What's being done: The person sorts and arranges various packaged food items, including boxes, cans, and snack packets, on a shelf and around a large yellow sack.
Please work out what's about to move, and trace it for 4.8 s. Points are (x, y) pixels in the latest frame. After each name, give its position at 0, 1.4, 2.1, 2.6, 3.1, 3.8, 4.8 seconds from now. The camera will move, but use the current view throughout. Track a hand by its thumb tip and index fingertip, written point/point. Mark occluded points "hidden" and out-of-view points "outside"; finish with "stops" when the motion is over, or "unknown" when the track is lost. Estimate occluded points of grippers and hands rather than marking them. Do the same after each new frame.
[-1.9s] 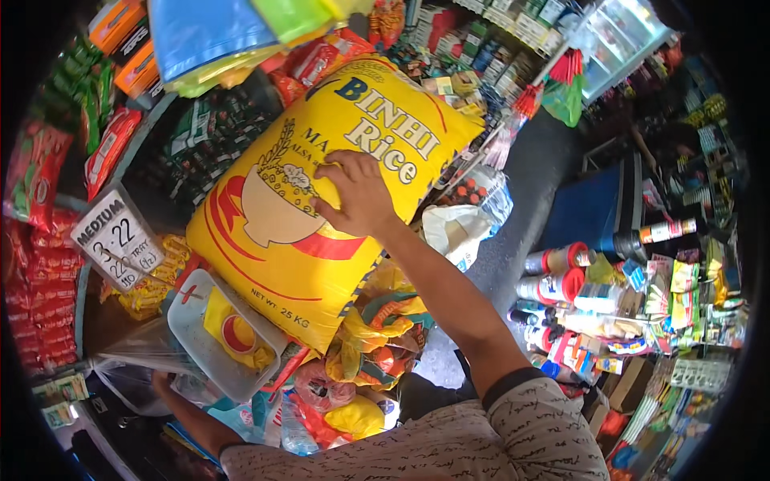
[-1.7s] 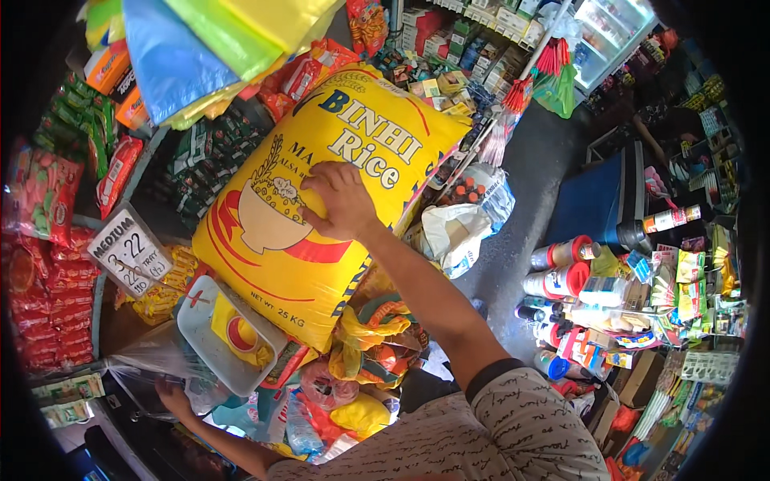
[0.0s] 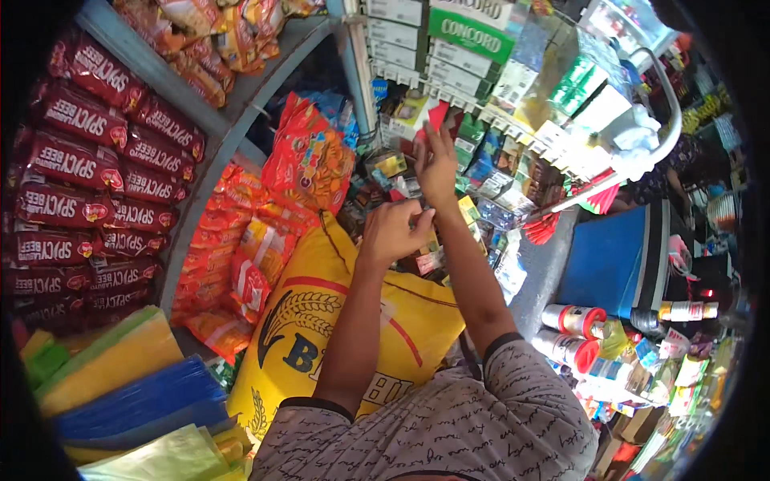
small green cigarette pack: hidden hidden (447, 177) (561, 7) hidden hidden hidden
dark blue cigarette pack: hidden (500, 219) (500, 219) (500, 219) (500, 219) (510, 218) (514, 245)
left hand: (434, 213)/(417, 221) (417, 225)/(413, 216) (421, 225)/(418, 214) (425, 227)/(420, 214) (428, 231)/(422, 217) (433, 216)/(427, 205) (434, 214)/(417, 227)
right hand: (423, 142)/(429, 123) (433, 220)/(444, 202) (461, 197)/(475, 173) (556, 13)/(575, 1) (527, 148)/(537, 145) (500, 229)/(522, 206) (489, 253)/(511, 241)

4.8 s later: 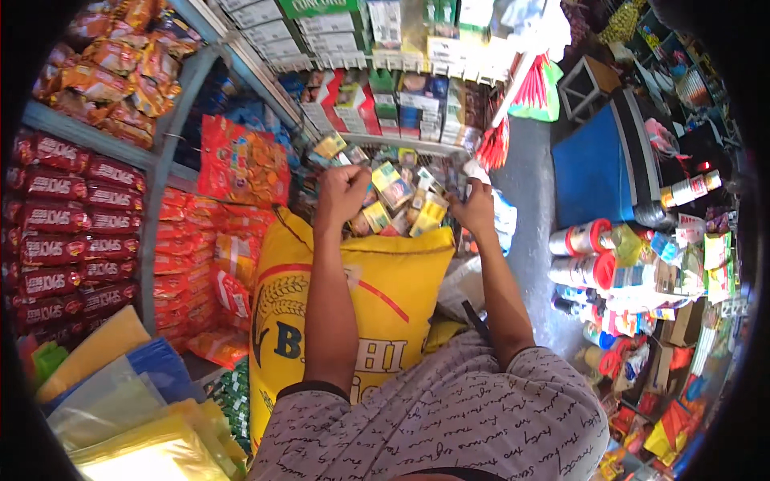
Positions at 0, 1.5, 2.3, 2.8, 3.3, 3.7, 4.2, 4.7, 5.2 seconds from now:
pale yellow cigarette packs: (391, 185) (347, 158) (341, 139) (432, 143) (435, 148) stops
bright yellow cigarette pack: (330, 146) (330, 146) (330, 146) (330, 146) (328, 146) (343, 137) (338, 150) (325, 112) (346, 80)
left hand: (368, 170)/(358, 188) (355, 159)/(328, 136) (328, 149)/(323, 160) (358, 181)/(349, 184) (349, 200)/(335, 186) (334, 207)/(317, 195) (356, 174)/(343, 143) (322, 183)/(305, 159) (313, 177)/(312, 161)
right hand: (451, 192)/(469, 173) (355, 180)/(350, 161) (337, 146)/(339, 144) (429, 153)/(443, 125) (336, 157)/(325, 136) (364, 143)/(362, 121) (358, 145)/(349, 130) (328, 132)/(336, 105) (326, 176)/(319, 149)

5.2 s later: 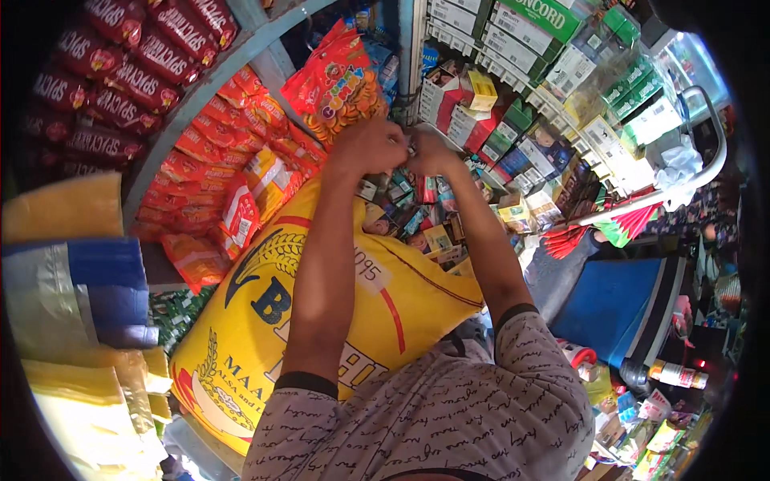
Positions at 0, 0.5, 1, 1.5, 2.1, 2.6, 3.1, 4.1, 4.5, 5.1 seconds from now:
teal cigarette packs: hidden (414, 162) (441, 149) (484, 186) stops
red and white cigarette packs: hidden (370, 183) (387, 147) (405, 129) hidden hidden hidden hidden (439, 184) (439, 184)
bundle of green cigarette packs: hidden hidden hidden hidden (520, 183) (492, 154) (483, 134) (476, 147) (470, 110) (471, 131)
clear plastic wrapper: hidden hidden hidden hidden (508, 167) (478, 135) (455, 115) (441, 139) (437, 140) hidden
left hand: (393, 156)/(400, 140) (390, 156)/(394, 150) (384, 129)/(408, 107) (390, 103)/(393, 76) (439, 198)/(438, 183) (492, 166)/(475, 118) (466, 127)/(444, 100) (455, 102)/(450, 104) (443, 94)/(449, 84) (431, 160)/(432, 143)
right hand: (400, 162)/(408, 132) (412, 189)/(403, 152) (438, 184)/(448, 145) (390, 200)/(380, 166) (547, 189)/(545, 173) (494, 166)/(465, 165) (506, 131)/(482, 132) (465, 148)/(468, 132) (485, 106)/(477, 99) (477, 136)/(495, 116)

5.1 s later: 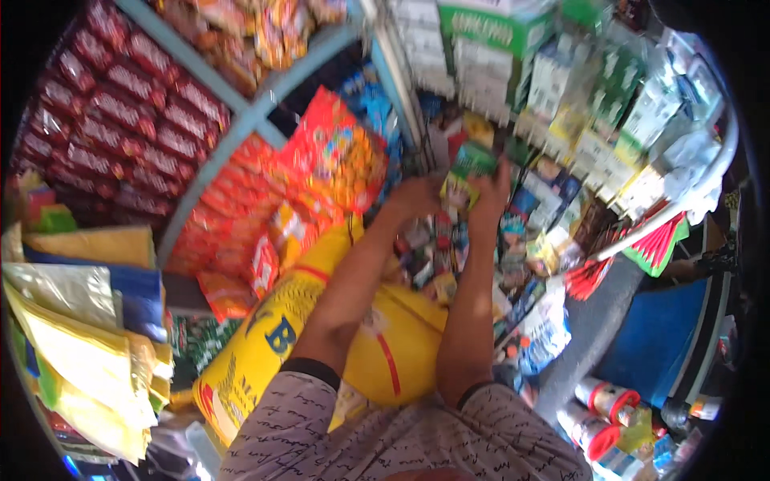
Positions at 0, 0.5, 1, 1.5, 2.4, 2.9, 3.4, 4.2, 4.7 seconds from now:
bundle of green cigarette packs: (469, 174) (440, 173) (452, 174) (453, 179) (466, 181) (458, 178) (449, 167) (440, 188) (502, 175)
clear plastic wrapper: hidden hidden hidden (415, 221) (427, 218) (417, 215) (423, 187) (389, 216) (393, 221)
left hand: (443, 207)/(444, 190) (439, 202)/(442, 194) (437, 203)/(438, 198) (431, 200)/(432, 199) (435, 190)/(435, 189) (435, 195)/(438, 193) (418, 164)/(426, 146) (387, 184)/(372, 177) (404, 197)/(394, 185)
right hand: (474, 179)/(494, 154) (437, 183)/(458, 155) (446, 188)/(471, 165) (449, 195)/(473, 166) (450, 193)/(473, 168) (452, 194)/(476, 168) (453, 190)/(471, 165) (452, 177)/(438, 166) (505, 170)/(495, 164)

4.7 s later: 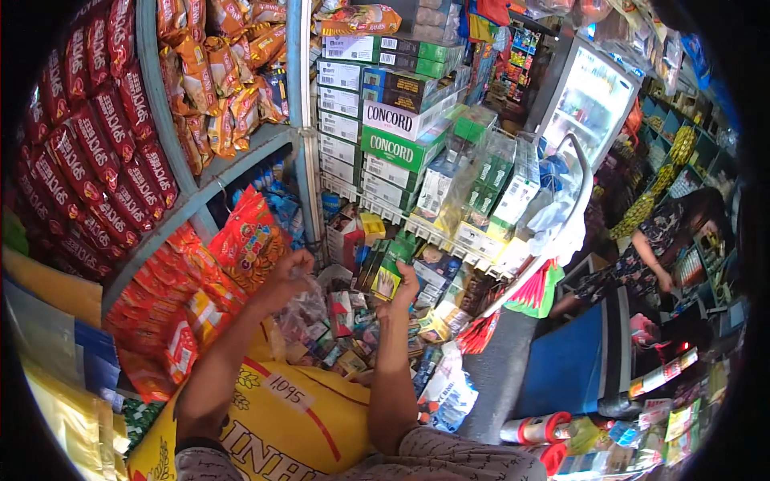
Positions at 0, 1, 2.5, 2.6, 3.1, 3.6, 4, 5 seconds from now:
red and white cigarette packs: (340, 313) (340, 313) (340, 313) (340, 313) (340, 313) (340, 313) (340, 313) (375, 324)
bundle of green cigarette packs: (393, 266) (503, 118) (536, 152) (530, 157) (536, 164) (538, 151) (527, 167) (527, 167)
clear plastic wrapper: (303, 308) hidden (290, 360) (290, 360) (285, 361) (291, 358) hidden hidden
left hand: (313, 287)/(303, 276) (296, 374)/(308, 360) (291, 361)/(299, 355) (292, 361)/(300, 356) (292, 361)/(299, 357) (301, 365)/(299, 359) (307, 367)/(281, 366) (335, 313)/(333, 312)
right hand: (396, 262)/(388, 257) (514, 106)/(518, 73) (538, 174)/(541, 119) (539, 177)/(539, 123) (541, 188)/(543, 132) (531, 177)/(541, 121) (333, 310)/(339, 285) (369, 324)/(390, 301)

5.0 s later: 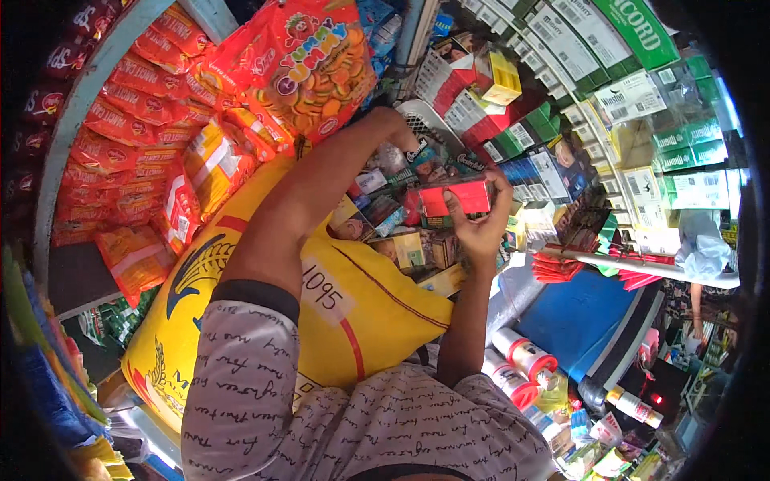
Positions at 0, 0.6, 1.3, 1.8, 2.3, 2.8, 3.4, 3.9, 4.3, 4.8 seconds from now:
red and white cigarette packs: (450, 198) (438, 192) hidden hidden hidden hidden hidden hidden (437, 168) (437, 168)
clear plastic wrapper: hidden hidden hidden hidden hidden hidden (419, 113) (431, 190) (328, 297) (248, 380)
yellow cigarette pack with picture warning: hidden hidden (380, 127) (434, 146) (434, 134) (416, 148) (504, 158) (550, 160) (568, 162) (568, 162)
clear cellophane carton wrapping: hidden hidden hidden (405, 142) (394, 142) (399, 192) (428, 118) (434, 201) (332, 303) (251, 382)
left hand: (392, 155)/(388, 152) (361, 181)/(364, 158) (352, 147)/(359, 128) (422, 97)/(424, 83) (433, 92)/(437, 93) (431, 109)/(430, 104) (416, 71)/(414, 76) (445, 170)/(451, 166) (341, 338)/(345, 326) (257, 388)/(242, 371)
right hand: (442, 194)/(478, 174) (429, 176)/(455, 143) (379, 148)/(386, 128) (425, 132)/(439, 114) (452, 114)/(431, 97) (449, 135)/(419, 141) (512, 151)/(487, 132) (550, 188)/(566, 167) (424, 281)/(461, 241) (245, 377)/(224, 360)

